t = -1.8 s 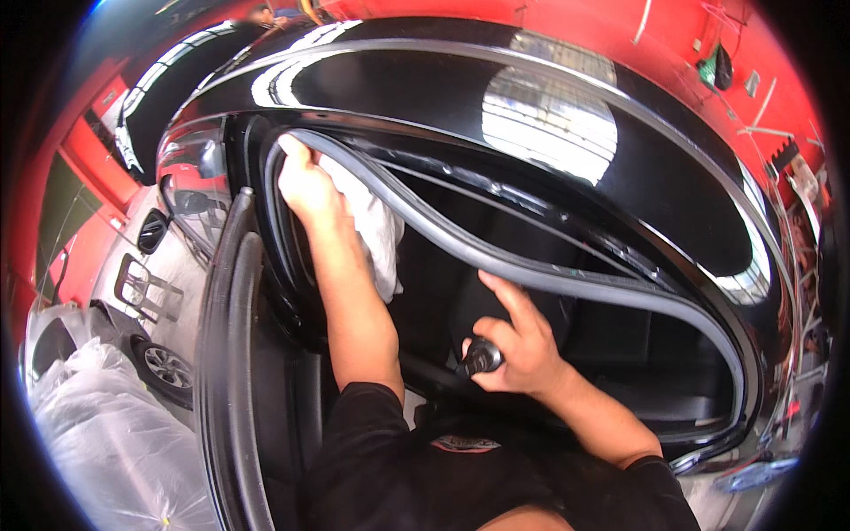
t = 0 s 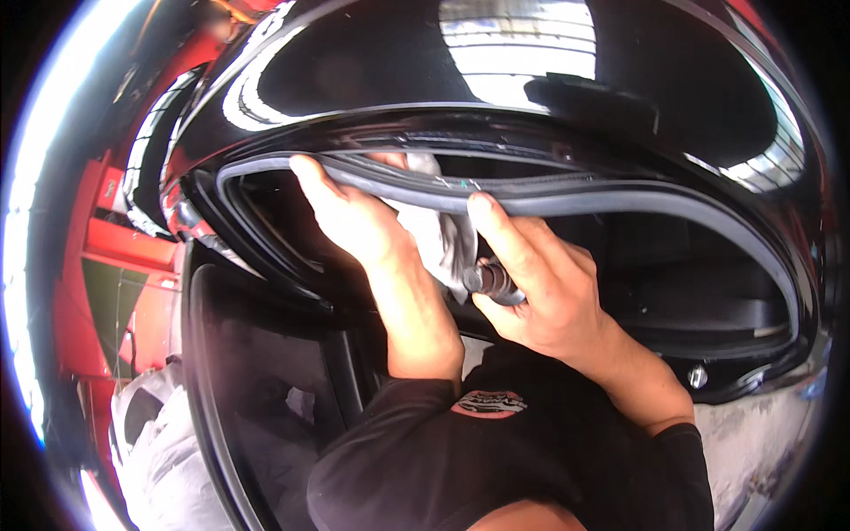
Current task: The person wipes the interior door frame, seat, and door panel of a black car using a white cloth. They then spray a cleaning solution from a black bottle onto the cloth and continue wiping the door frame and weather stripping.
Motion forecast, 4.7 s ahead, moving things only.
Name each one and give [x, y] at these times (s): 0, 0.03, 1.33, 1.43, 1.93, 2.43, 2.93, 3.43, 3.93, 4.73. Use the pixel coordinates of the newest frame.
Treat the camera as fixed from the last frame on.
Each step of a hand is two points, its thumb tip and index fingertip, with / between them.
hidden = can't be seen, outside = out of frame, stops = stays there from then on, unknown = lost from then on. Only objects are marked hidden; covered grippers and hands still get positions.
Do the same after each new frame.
white cloth: [438, 236] [438, 235] [399, 230] [386, 229] [349, 226] [345, 219] [342, 212] [359, 229] [357, 260] [345, 248]
slim black bottle-shaped tool: [494, 281] [495, 282] [522, 256] [520, 256] [340, 252] [296, 241] [322, 239] [474, 276] [469, 288] [480, 271]
gray rubber weather strip: [489, 204] [491, 204] [449, 193] [436, 195] [410, 205] [431, 232] [416, 203] [401, 203] [407, 239] [409, 231]
left hand: [289, 165]/[350, 144] [291, 165]/[349, 142] [299, 171]/[310, 159] [284, 163]/[301, 156] [325, 203]/[319, 186] [325, 210]/[324, 188] [323, 196]/[317, 167] [304, 184]/[304, 162] [266, 204]/[295, 191] [255, 209]/[285, 190]
right hand: [484, 280]/[477, 203] [482, 279]/[478, 203] [500, 235]/[501, 206] [499, 231]/[498, 201] [374, 277]/[333, 193] [322, 256]/[275, 169] [350, 260]/[311, 185] [447, 292]/[452, 263] [444, 292]/[449, 251] [445, 283]/[453, 242]

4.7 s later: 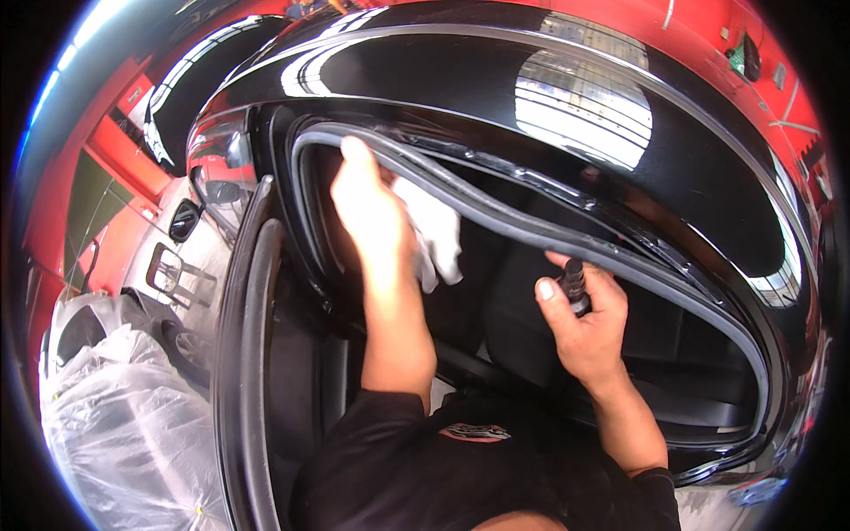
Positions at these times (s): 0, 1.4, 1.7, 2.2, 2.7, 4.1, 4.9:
white cloth: [432, 228] [435, 203] [434, 198] [522, 222] [562, 232] [585, 252] [454, 168]
slim black bottle-shaped tool: [575, 288] [580, 268] [581, 263] [572, 258] [627, 339] [701, 406] [671, 363]
gray rubber weather strip: [525, 231] [521, 242] [531, 236] [561, 220] [564, 231] [587, 203] [587, 203]
left hand: [349, 146]/[389, 143] [376, 129]/[390, 130] [362, 115]/[383, 128] [435, 123]/[449, 122] [435, 110]/[439, 97] [451, 183]/[454, 134] [280, 88]/[272, 81]
right hand: [539, 292]/[554, 257] [554, 263]/[556, 227] [553, 260]/[554, 217] [542, 257]/[543, 211] [606, 328]/[613, 295] [685, 395]/[696, 384] [660, 348]/[662, 346]

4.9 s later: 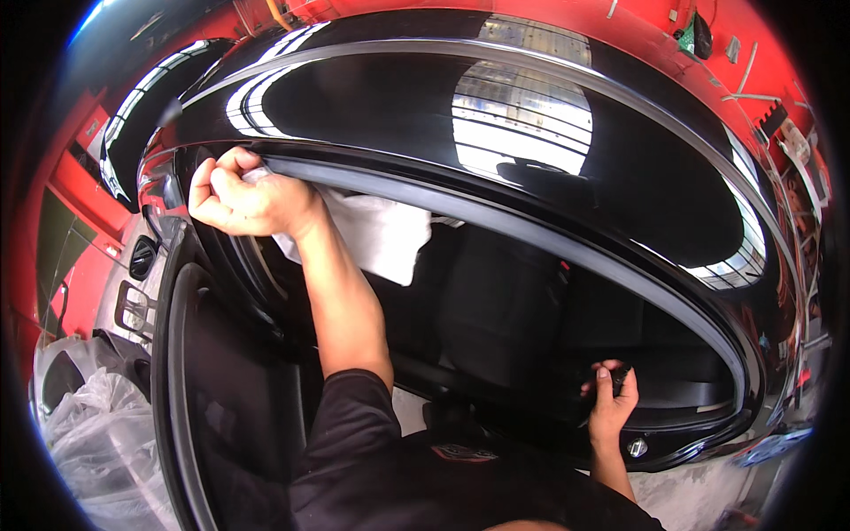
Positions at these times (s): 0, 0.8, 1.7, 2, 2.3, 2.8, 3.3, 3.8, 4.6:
white cloth: [372, 232] [361, 351] [383, 228] [290, 246] [371, 359] [702, 412] [620, 484] [615, 370] [360, 342]
slim black bottle-shaped tool: [615, 381] [495, 331] [619, 350] [579, 367] [555, 447] [675, 492] [688, 456] [642, 423] [618, 417]
left hand: [210, 175]/[203, 166] [285, 247]/[260, 242] [344, 203]/[346, 185] [295, 204]/[293, 191] [427, 263]/[412, 241] [705, 432]/[719, 424] [610, 463]/[605, 430] [609, 329]/[621, 329] [323, 314]/[315, 311]
right hand: [602, 368]/[604, 366] [453, 323]/[462, 309] [589, 303]/[607, 312] [549, 316]/[560, 326] [548, 428]/[563, 435] [670, 476]/[685, 477] [676, 451]/[689, 440] [634, 419]/[640, 409] [605, 412]/[609, 402]

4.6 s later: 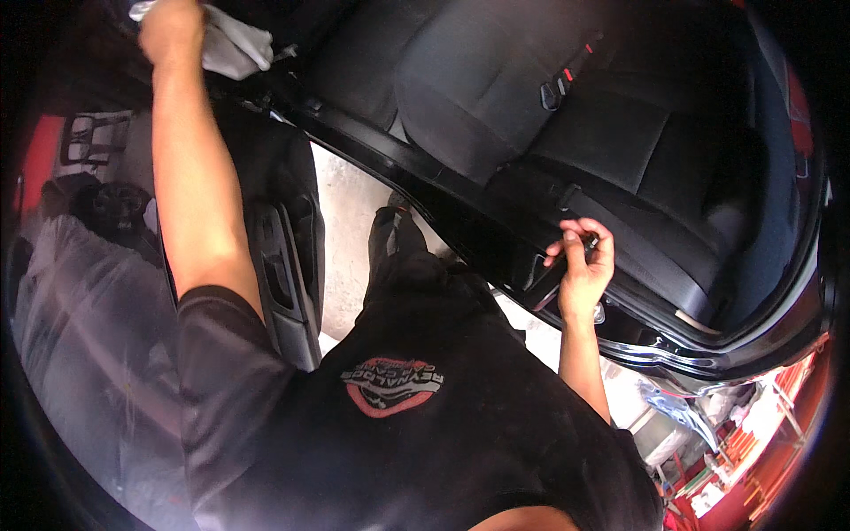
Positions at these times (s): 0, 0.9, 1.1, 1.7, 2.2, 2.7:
white cloth: [228, 42] [424, 246] [360, 176] [478, 122] [506, 75] [366, 198]
slim black bottle-shaped tool: [584, 250] [488, 256] [509, 299] [473, 337] [469, 357] [479, 347]
left hand: [180, 7]/[176, 10] [412, 218]/[415, 214] [343, 164]/[351, 158] [477, 146]/[473, 143] [517, 94]/[520, 89] [399, 175]/[400, 174]
right hand: [567, 229]/[577, 216] [475, 255]/[478, 243] [497, 291]/[498, 284] [461, 337]/[462, 335] [464, 347]/[465, 346] [472, 338]/[473, 336]

